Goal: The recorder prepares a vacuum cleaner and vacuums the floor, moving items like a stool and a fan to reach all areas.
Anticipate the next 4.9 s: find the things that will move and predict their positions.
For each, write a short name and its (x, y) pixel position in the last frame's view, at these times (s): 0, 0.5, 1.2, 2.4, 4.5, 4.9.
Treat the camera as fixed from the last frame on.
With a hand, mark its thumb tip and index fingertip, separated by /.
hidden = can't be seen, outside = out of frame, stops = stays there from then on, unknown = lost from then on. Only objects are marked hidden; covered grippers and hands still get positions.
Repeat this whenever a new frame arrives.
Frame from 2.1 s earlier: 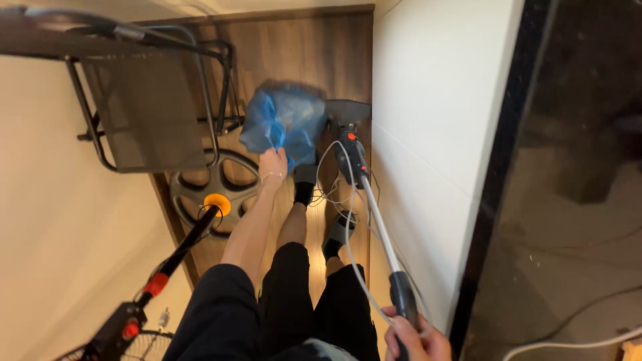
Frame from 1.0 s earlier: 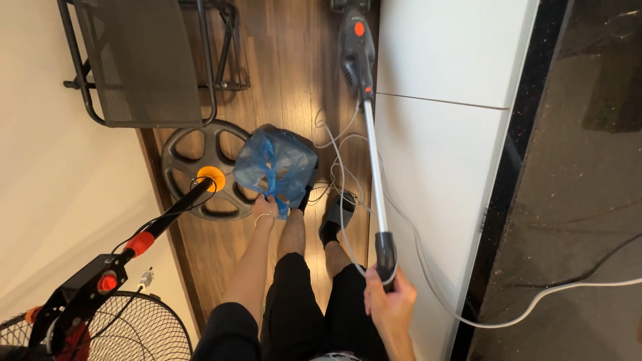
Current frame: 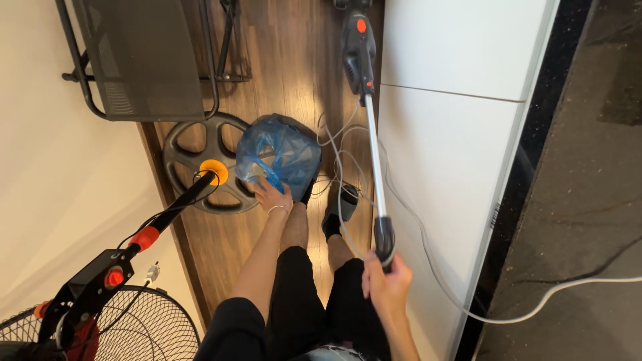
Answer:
black stick vacuum cleaner: (362, 63) (331, 114) (293, 119) (337, 83) (334, 130) (283, 171)
bin with blue plastic bag: (278, 156) (275, 157) (275, 157) (280, 150) (291, 42) (284, 20)
left hand: (286, 185)/(257, 175) (351, 169)/(348, 164) (336, 180)/(328, 170) (288, 163)/(250, 179) (315, 78)/(298, 65) (285, 225)/(278, 220)
right hand: (370, 253)/(369, 257) (362, 290)/(362, 294) (352, 280)/(355, 284) (375, 254)/(379, 268) (366, 346)/(373, 340) (343, 314)/(349, 308)

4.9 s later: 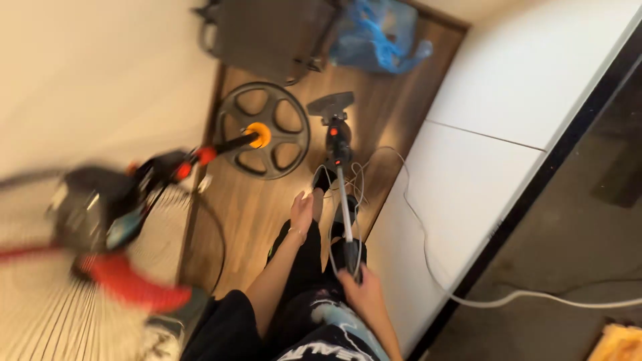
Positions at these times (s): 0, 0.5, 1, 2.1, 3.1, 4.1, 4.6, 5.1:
black stick vacuum cleaner: (339, 147) (303, 215) (292, 227) (267, 219) (276, 193) (273, 210) (215, 235) (174, 223)
black standing fan with red blades: (183, 168) (183, 168) (165, 164) (156, 188) (156, 188) (161, 247) (153, 279) (170, 276)
left hand: (310, 196)/(304, 191) outside/(179, 345) (78, 283)/(75, 259) (216, 278)/(218, 270) (197, 147)/(193, 121) (189, 226)/(181, 218) (178, 272)/(167, 256) (183, 258)/(173, 248)
right hand: (342, 272)/(347, 271) (336, 269)/(343, 272) (324, 280)/(331, 282) (288, 284)/(296, 287) (297, 283)/(302, 291) (315, 279)/(321, 284) (271, 296)/(280, 298) (242, 270)/(252, 272)

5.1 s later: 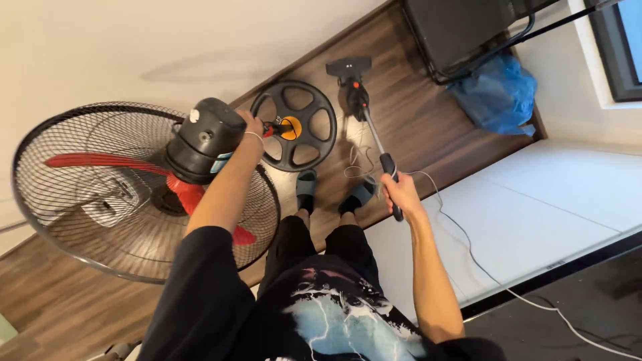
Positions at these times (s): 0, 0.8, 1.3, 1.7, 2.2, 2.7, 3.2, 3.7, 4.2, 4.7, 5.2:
black stick vacuum cleaner: (357, 100) (406, 139) (410, 126) (418, 98) (449, 118) (493, 157) (470, 222) (505, 223) (507, 219) (497, 192) (422, 187)
left hand: (256, 133)/(253, 119) (390, 182)/(386, 189) (391, 183)/(390, 178) (414, 159)/(409, 148) (408, 144)/(405, 140) (409, 194)/(407, 188) (420, 215)/(420, 209) (432, 215)/(432, 209) (466, 167)/(462, 164) (489, 124)/(480, 127) (453, 120)/(444, 122)
right hand: (382, 176)/(386, 184) (415, 191)/(413, 204) (419, 176)/(413, 192) (415, 157)/(413, 173) (425, 198)/(421, 206) (438, 203)/(432, 211) (426, 252)/(418, 257) (449, 240)/(441, 243) (464, 220)/(454, 226) (441, 173)/(424, 172) (379, 137)/(369, 130)

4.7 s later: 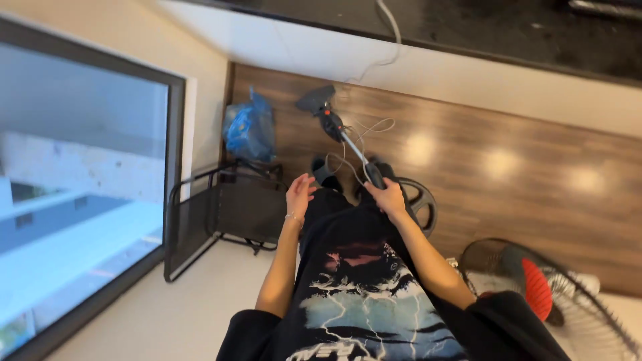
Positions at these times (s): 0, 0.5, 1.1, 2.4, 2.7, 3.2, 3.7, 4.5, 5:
black stick vacuum cleaner: (333, 126) (380, 172) (378, 168) (376, 119) (365, 134) (371, 132) (356, 140) (362, 169) (410, 150)
left hand: (306, 179)/(308, 173) (326, 198)/(327, 194) (350, 210)/(351, 200) (369, 142)/(363, 129) (372, 141)/(366, 131) (373, 141)/(368, 128) (361, 146)/(349, 147) (365, 150)/(360, 158) (405, 117)/(392, 119)
right hand: (365, 183)/(372, 187) (384, 236)/(386, 243) (366, 211)/(369, 216) (373, 173)/(376, 168) (390, 160)/(388, 163) (369, 149)/(366, 152) (373, 167)/(372, 165) (369, 187)/(379, 167) (456, 126)/(426, 151)

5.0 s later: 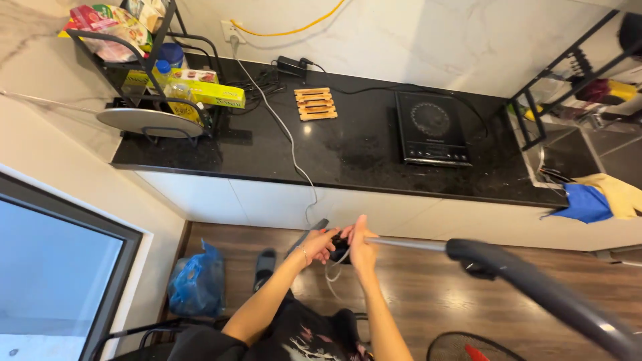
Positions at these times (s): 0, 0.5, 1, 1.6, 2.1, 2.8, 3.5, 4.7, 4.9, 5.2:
black stick vacuum cleaner: (340, 249) (302, 182) (270, 124) (269, 119) (300, 148) (400, 284) (537, 232) outside outside outside
left hand: (333, 228)/(325, 233) (274, 95)/(267, 93) (244, 58)/(235, 64) (265, 62)/(271, 67) (313, 97)/(315, 105) (454, 255)/(466, 258) outside outside outside outside
right hand: (361, 219)/(348, 241) (318, 143)/(313, 166) (281, 91)/(277, 116) (286, 87)/(279, 108) (313, 129)/(320, 123) (444, 255)/(426, 255) (612, 247)/(578, 246) outside outside outside

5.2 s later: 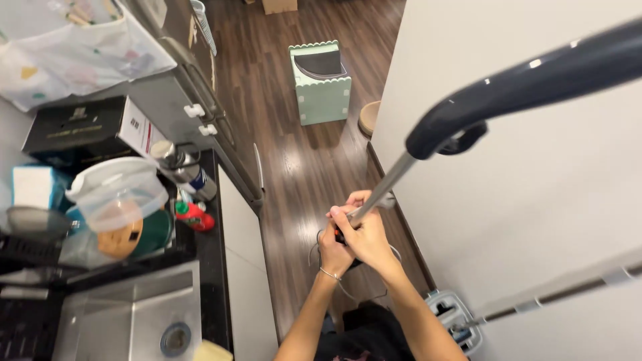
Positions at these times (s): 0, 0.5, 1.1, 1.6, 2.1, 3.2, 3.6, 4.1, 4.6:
black stick vacuum cleaner: (346, 244) (326, 108) (272, 34) outside outside outside outside outside outside
left hand: (358, 228)/(345, 216) (328, 102)/(320, 94) (277, 37)/(273, 33) outside outside outside outside (6, 38)/(5, 44) outside
right hand: (335, 213)/(338, 217) (313, 83)/(309, 88) (261, 13)/(259, 17) outside outside outside outside outside outside

